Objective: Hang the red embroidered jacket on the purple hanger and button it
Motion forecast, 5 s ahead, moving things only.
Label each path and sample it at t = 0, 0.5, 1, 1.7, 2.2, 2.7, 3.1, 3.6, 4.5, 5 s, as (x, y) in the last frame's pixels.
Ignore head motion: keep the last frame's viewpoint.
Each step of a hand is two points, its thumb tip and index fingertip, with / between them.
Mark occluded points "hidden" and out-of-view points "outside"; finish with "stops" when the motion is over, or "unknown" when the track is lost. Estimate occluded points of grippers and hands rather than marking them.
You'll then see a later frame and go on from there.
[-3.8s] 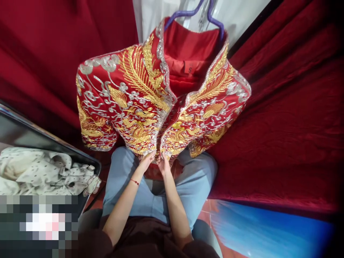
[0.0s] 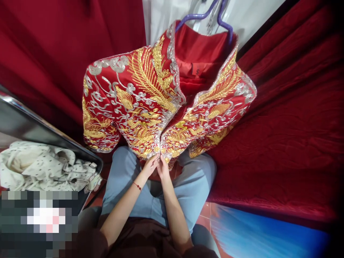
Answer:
red embroidered jacket: (168, 111) (168, 111) (169, 113) (166, 111) (169, 114) (167, 114) (165, 114) (163, 118) (167, 120) (168, 120)
left hand: (160, 162)/(160, 155) (160, 161)/(161, 156) (157, 158)/(156, 161) (151, 155)/(148, 160) (154, 157)/(152, 158) (153, 154)/(154, 160) (155, 150)/(155, 148) (159, 146)/(159, 144) (127, 70)/(115, 44) (127, 40)/(120, 58)
right hand: (160, 156)/(160, 155) (160, 156)/(160, 154) (159, 155)/(158, 150) (153, 154)/(151, 157) (156, 154)/(157, 160) (161, 142)/(157, 145) (159, 147)/(154, 150) (185, 106)/(172, 106) (225, 101)/(245, 75) (253, 91)/(247, 106)

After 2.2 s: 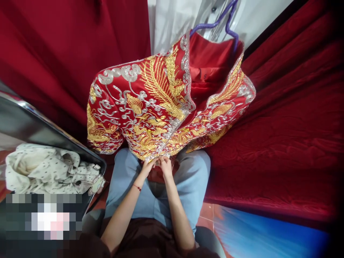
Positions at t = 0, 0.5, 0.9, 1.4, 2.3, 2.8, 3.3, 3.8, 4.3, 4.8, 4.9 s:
red embroidered jacket: (172, 116) (170, 116) (168, 116) (168, 120) (174, 122) (175, 123) (177, 126) (173, 124) (175, 127) (173, 135) (174, 136)
left hand: (157, 158)/(155, 160) (156, 156)/(156, 161) (159, 151)/(159, 149) (163, 148)/(163, 145) (137, 75)/(125, 50) (137, 47)/(128, 63) (181, 60)/(165, 60) (122, 85)/(117, 79) (126, 136)/(123, 132) (106, 158)/(105, 157) (107, 158)/(105, 156)
right hand: (159, 155)/(160, 161) (166, 144)/(161, 147) (164, 148)/(159, 151) (193, 109)/(180, 109) (231, 104)/(250, 79) (258, 94)/(252, 108) (223, 74)/(222, 75) (243, 118)/(242, 110) (218, 148)/(226, 139) (223, 163)/(221, 159) (221, 165)/(220, 161)

